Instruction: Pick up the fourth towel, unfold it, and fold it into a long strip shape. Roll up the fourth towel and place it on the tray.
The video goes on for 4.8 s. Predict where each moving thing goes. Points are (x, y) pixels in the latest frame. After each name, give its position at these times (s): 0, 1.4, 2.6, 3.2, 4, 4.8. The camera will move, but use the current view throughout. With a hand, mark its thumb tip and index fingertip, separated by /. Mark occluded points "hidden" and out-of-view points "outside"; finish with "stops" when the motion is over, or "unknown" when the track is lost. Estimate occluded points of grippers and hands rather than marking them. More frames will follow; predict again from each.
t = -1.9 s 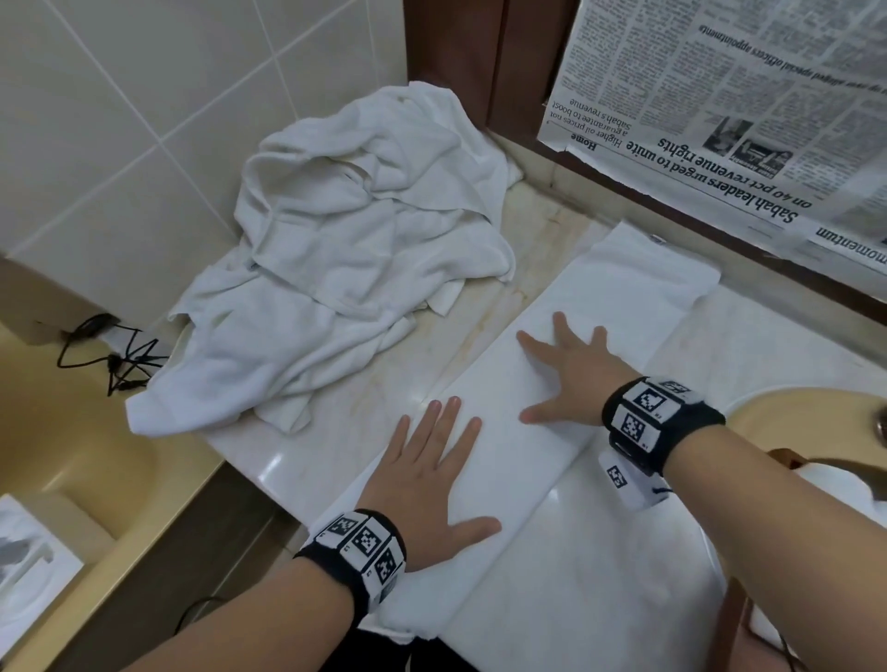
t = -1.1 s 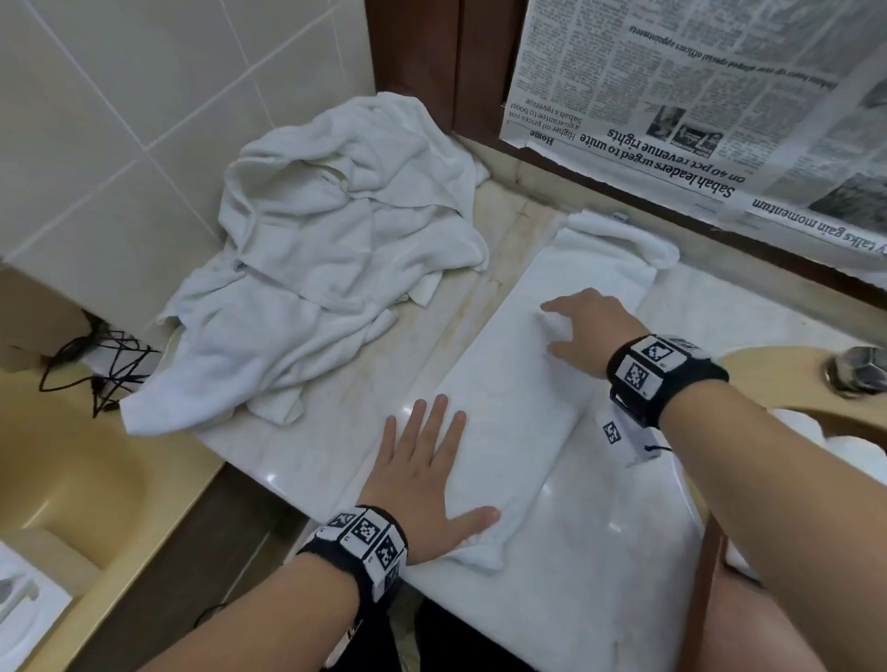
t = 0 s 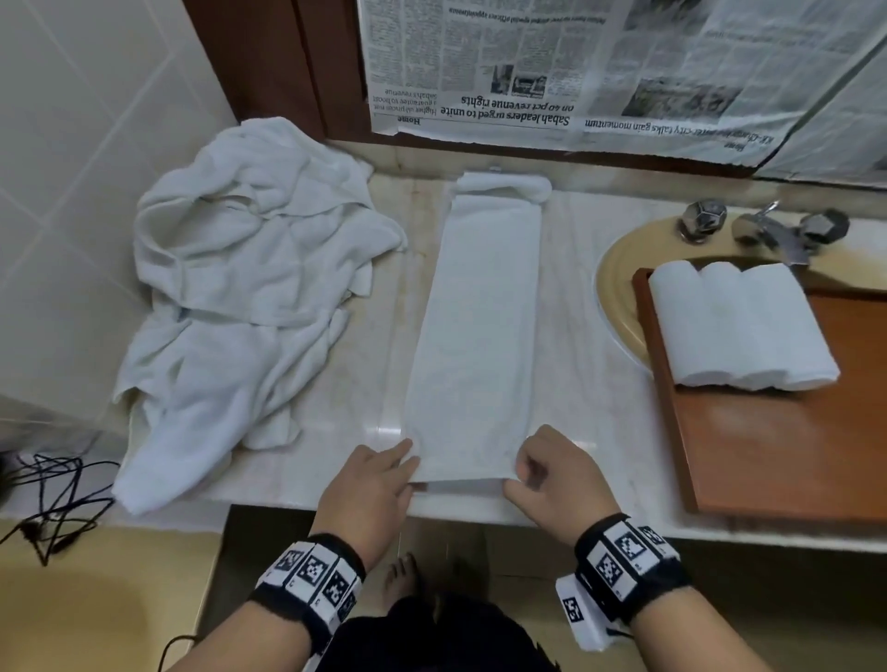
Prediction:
white folded hand towel: (480, 326) (482, 347) (483, 345) (483, 345) (484, 346) (486, 338)
left hand: (407, 510)/(417, 477) (439, 524)/(460, 467) (429, 496)/(421, 492) (425, 483)/(431, 488) (433, 495)/(428, 489) (439, 462)/(421, 468)
right hand: (513, 488)/(529, 485) (509, 543)/(483, 478) (524, 511)/(525, 517) (528, 500)/(516, 508) (528, 520)/(528, 515) (526, 483)/(526, 479)

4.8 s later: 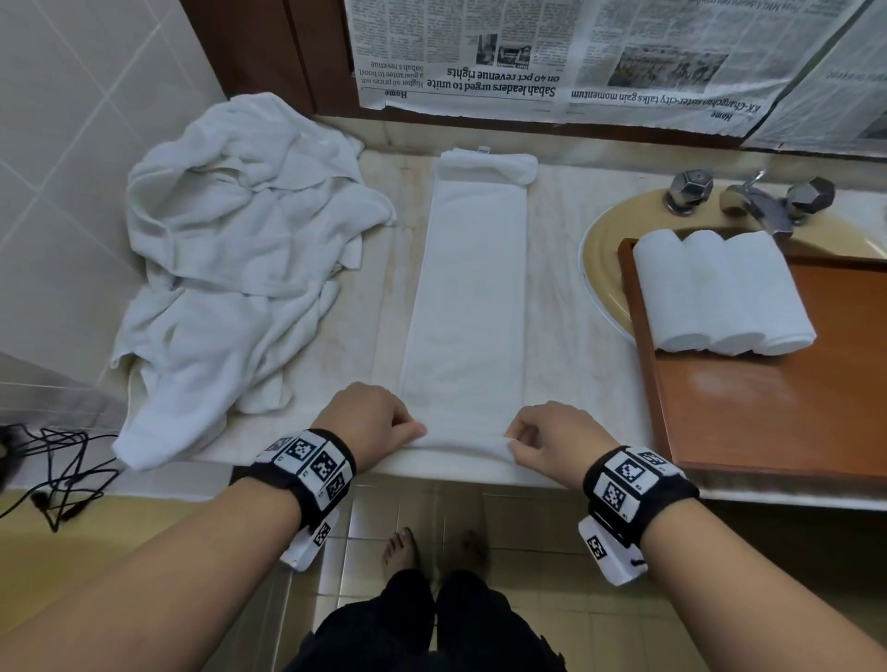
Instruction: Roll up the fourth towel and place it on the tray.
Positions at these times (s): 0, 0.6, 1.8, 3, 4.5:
left hand: (425, 423)/(408, 431) (392, 466)/(432, 436) (440, 422)/(426, 421) (424, 420)/(419, 403) (428, 418)/(421, 397)
right hand: (509, 443)/(509, 439) (513, 472)/(490, 440) (506, 432)/(505, 429) (530, 444)/(520, 421) (522, 425)/(511, 397)

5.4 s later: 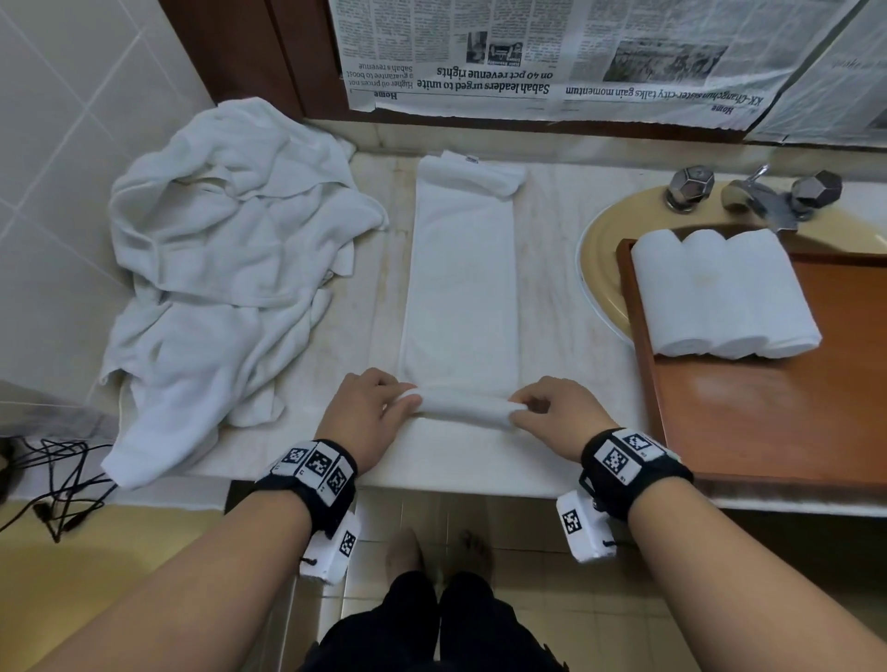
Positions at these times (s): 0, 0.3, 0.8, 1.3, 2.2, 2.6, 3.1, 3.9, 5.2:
white folded hand towel: (463, 294) (463, 291) (463, 291) (463, 286) (463, 275) (463, 275) (463, 273) (460, 267) (463, 258)
left hand: (414, 393)/(416, 390) (415, 383)/(409, 383) (427, 416)/(414, 400) (420, 391)/(411, 378) (410, 352)/(400, 365) (415, 355)/(406, 357) (424, 382)/(410, 364) (420, 349)/(412, 342) (422, 308)/(408, 325)
right hand: (512, 414)/(509, 409) (512, 407)/(513, 393) (513, 428)/(505, 385) (509, 402)/(504, 378) (515, 371)/(518, 355) (511, 381)/(506, 368) (504, 379)/(501, 351) (507, 363)/(497, 351) (510, 332)/(508, 332)

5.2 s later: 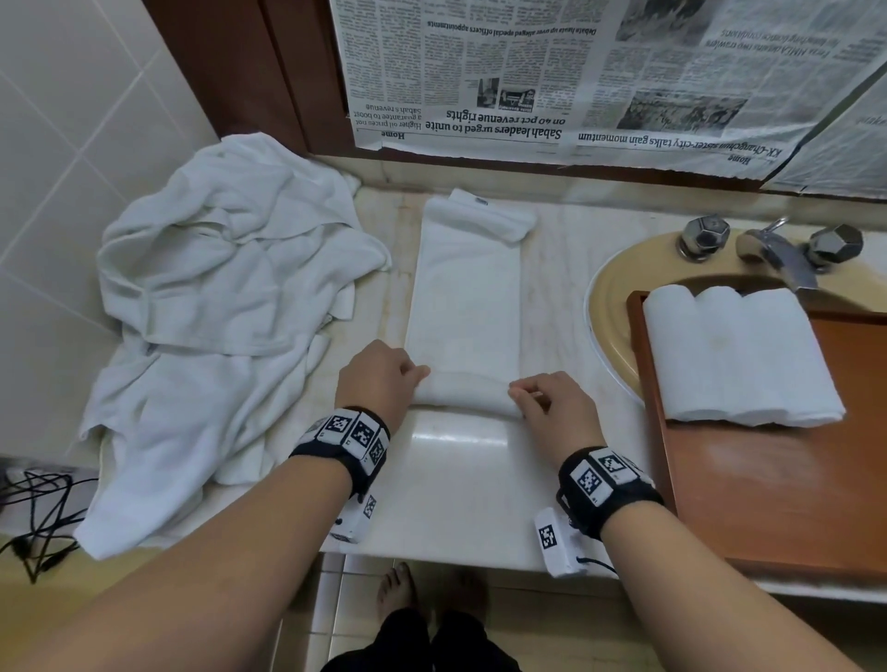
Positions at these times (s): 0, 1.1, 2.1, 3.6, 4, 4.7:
left hand: (423, 362)/(408, 378) (416, 393)/(411, 384) (416, 361)/(410, 366) (419, 391)/(398, 409) (421, 375)/(379, 400) (437, 427)/(415, 393)
right hand: (515, 391)/(513, 390) (513, 408)/(508, 390) (515, 382)/(505, 373) (505, 412)/(519, 403) (508, 388)/(525, 382) (503, 427)/(512, 394)

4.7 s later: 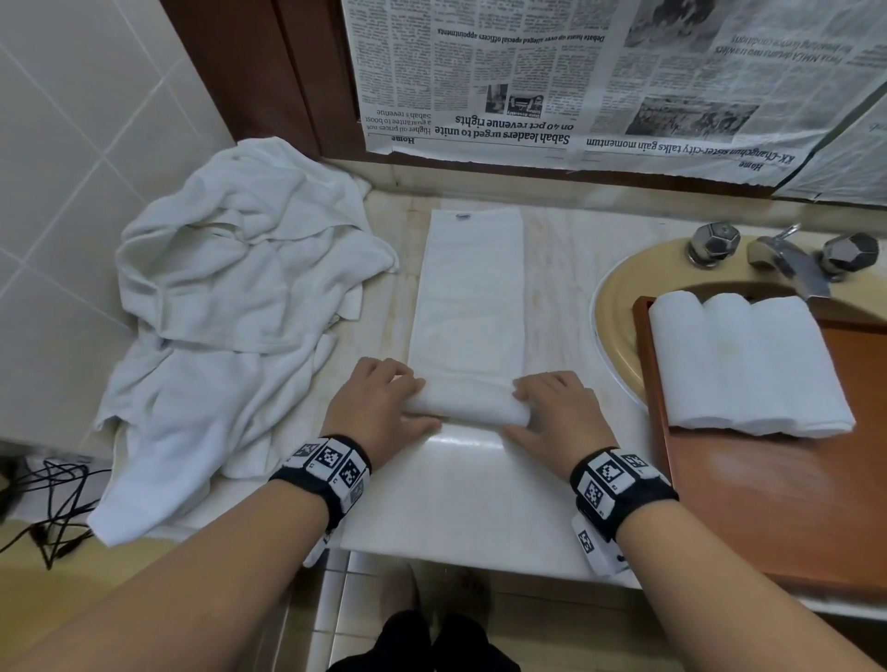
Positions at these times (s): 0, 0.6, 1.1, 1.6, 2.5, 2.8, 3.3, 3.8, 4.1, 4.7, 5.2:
white folded hand towel: (470, 327) (468, 329) (470, 319) (471, 327) (470, 352) (471, 348) (471, 340) (472, 344) stops
left hand: (439, 427)/(418, 393) (425, 395)/(416, 382) (427, 362)/(395, 385) (438, 385)/(417, 373) (427, 408)/(408, 413) (426, 387)/(389, 423) (426, 365)/(389, 396) (446, 395)/(423, 378) (438, 420)/(417, 387) (429, 401)/(417, 385) (425, 362)/(389, 397)
right hand: (505, 429)/(514, 396) (508, 406)/(518, 402) (512, 375)/(526, 390) (510, 388)/(518, 371) (519, 420)/(519, 399) (519, 408)/(526, 424) (523, 380)/(535, 398) (503, 421)/(519, 382) (513, 425)/(520, 380) (512, 418)/(521, 382) (512, 389)/(532, 401)

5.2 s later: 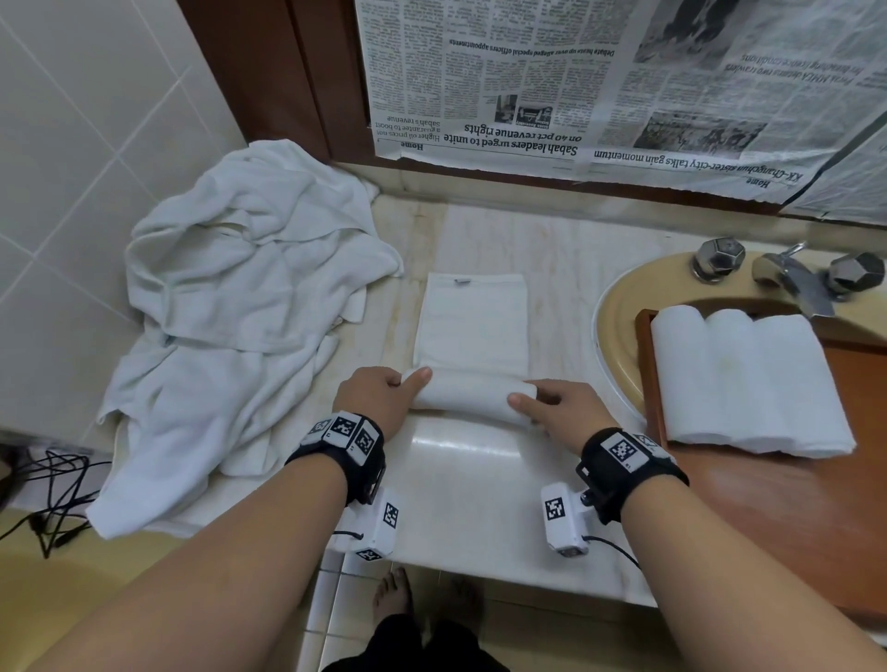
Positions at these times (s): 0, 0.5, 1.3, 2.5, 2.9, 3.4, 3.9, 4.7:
white folded hand towel: (471, 358) (472, 354) (462, 377) (466, 370) (464, 396) (461, 397) (464, 385) (464, 380)
left hand: (426, 368)/(389, 401) (427, 360)/(417, 367) (420, 402)/(412, 392) (433, 402)/(417, 365) (420, 427)/(409, 385) (416, 414)/(412, 389) (414, 375)/(396, 413) (427, 410)/(415, 359)
right hand: (511, 397)/(531, 410) (513, 382)/(521, 376) (511, 424)/(509, 399) (502, 421)/(512, 381) (494, 457)/(514, 417) (503, 435)/(513, 383) (505, 393)/(538, 419) (502, 425)/(514, 378)

